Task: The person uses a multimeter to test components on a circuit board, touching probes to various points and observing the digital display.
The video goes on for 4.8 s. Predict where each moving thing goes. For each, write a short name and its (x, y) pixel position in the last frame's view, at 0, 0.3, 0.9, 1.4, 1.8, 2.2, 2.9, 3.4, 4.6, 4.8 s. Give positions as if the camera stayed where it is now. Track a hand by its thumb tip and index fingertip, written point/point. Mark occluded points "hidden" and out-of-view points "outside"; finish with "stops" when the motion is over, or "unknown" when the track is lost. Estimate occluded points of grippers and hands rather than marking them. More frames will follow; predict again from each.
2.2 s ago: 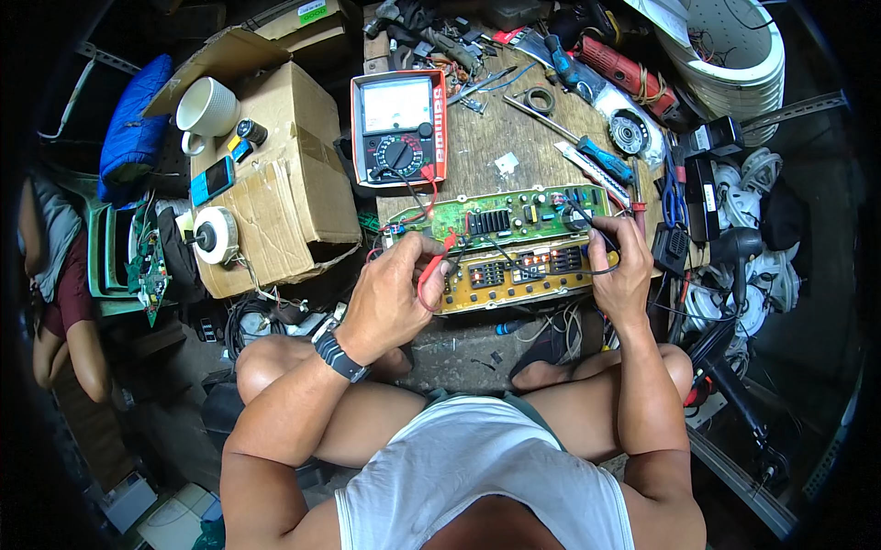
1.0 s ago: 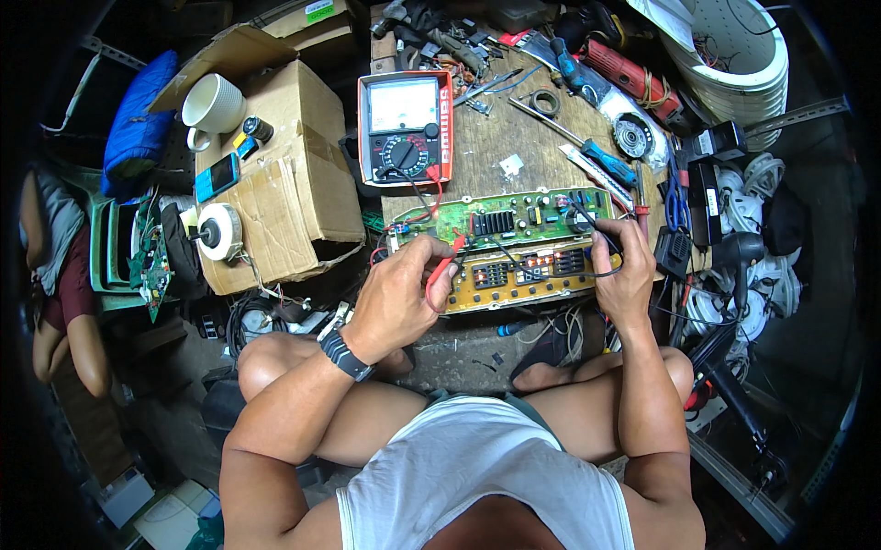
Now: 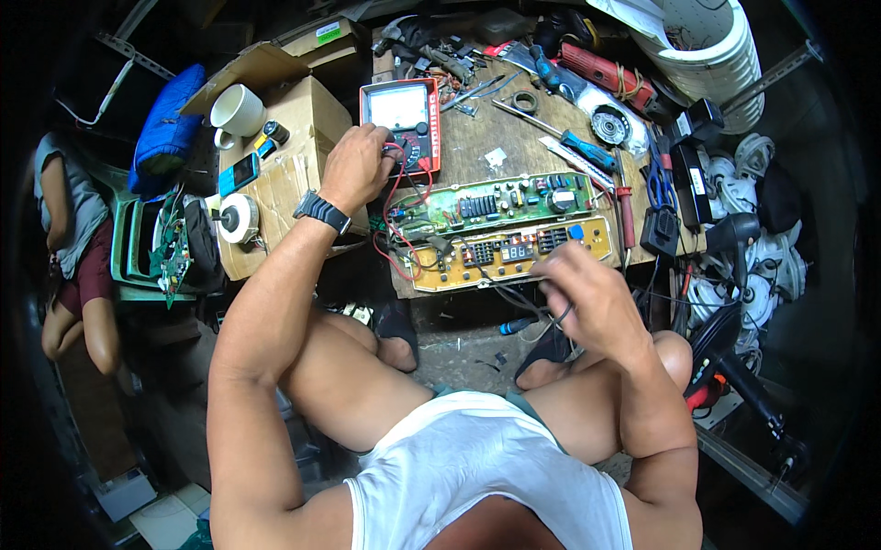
red multimeter probe: hidden hidden hidden (352, 153) (412, 198) (421, 214) (441, 236) (441, 237) (447, 249) (447, 249)
black multimeter probe: hidden hidden hidden (591, 210) (571, 208) stops
left hand: (393, 151)/(383, 144) (405, 145)/(396, 137) (393, 138)/(397, 127) (352, 125)/(345, 114) (373, 170)/(413, 180) (434, 222)/(435, 209) (448, 248)/(453, 232) (445, 249)/(452, 232) (439, 273)/(457, 244) (440, 269)/(461, 240)
right hand: (553, 298)/(543, 277) (539, 418)/(541, 405) (570, 438)/(574, 425) (586, 232)/(581, 217) (575, 220)/(570, 207) (570, 218)/(566, 204) (573, 221)/(567, 207) (574, 221)/(568, 205) (579, 226)/(571, 207) (581, 226)/(572, 206)

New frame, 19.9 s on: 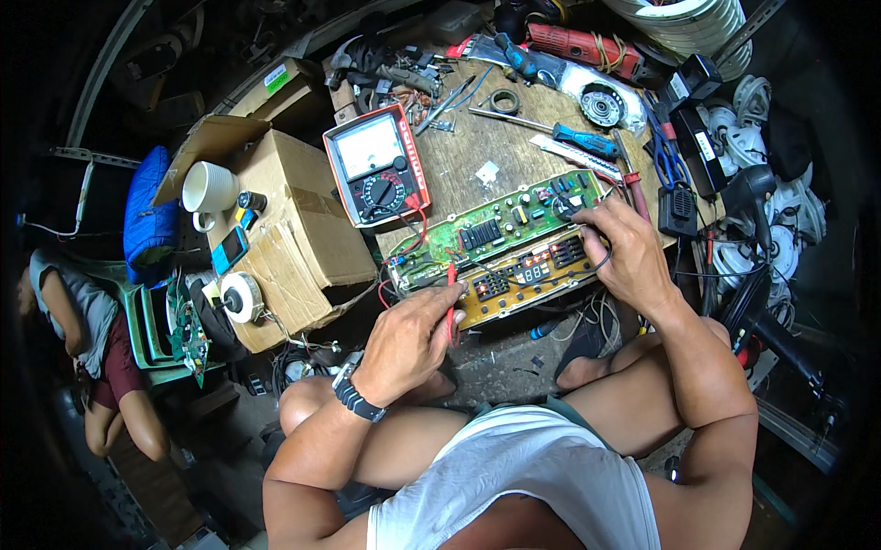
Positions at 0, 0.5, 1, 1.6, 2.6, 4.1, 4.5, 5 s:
red multimeter probe: (452, 294) (452, 293) (444, 286) (458, 289) (170, 221) (272, 205) (273, 205) (260, 217)
black multimeter probe: (577, 214) (576, 214) (571, 212) (441, 317) (154, 263) hidden hidden (271, 234)
left hand: (455, 319)/(461, 285) (456, 318)/(460, 284) (449, 323)/(460, 289) (450, 342)/(461, 319) (139, 261)/(161, 210) (274, 231)/(263, 202) (275, 235)/(261, 200) (254, 242)/(238, 209)
right hand: (588, 234)/(582, 218) (590, 234)/(582, 217) (588, 239)/(579, 220) (502, 390)/(454, 380) (542, 366)/(521, 352) (556, 366)/(537, 338) (558, 377)/(545, 348) (579, 376)/(577, 347)

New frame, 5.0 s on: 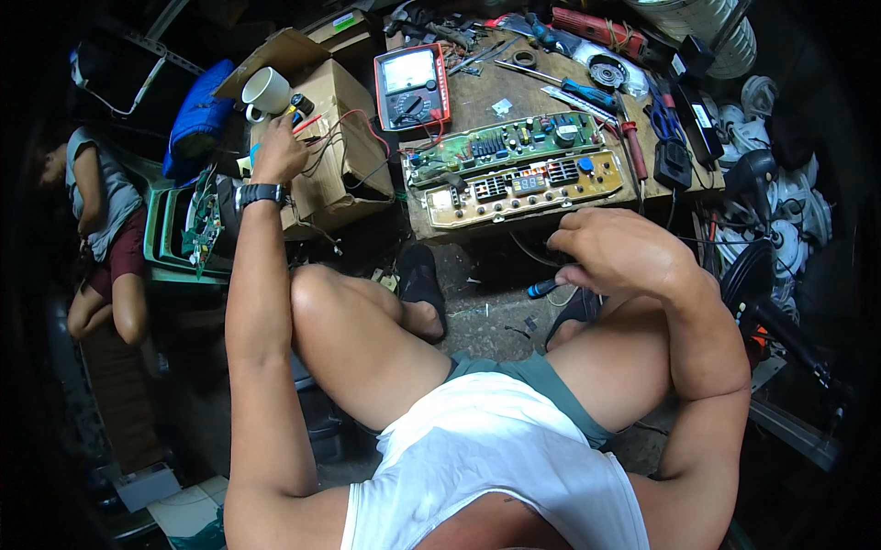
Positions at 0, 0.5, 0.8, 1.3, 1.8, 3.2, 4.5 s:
left hand: (295, 140)/(289, 113) (369, 241)/(389, 204) (450, 332)/(468, 300) (506, 341)/(519, 327) (502, 322)/(513, 311) (508, 315)/(513, 304) (486, 318)/(492, 303)
right hand: (564, 281)/(565, 252) (540, 344)/(529, 314) (548, 335)/(540, 298) (561, 327)/(566, 305) (556, 317)/(561, 290) (561, 313)/(565, 288) (553, 289)/(562, 269)

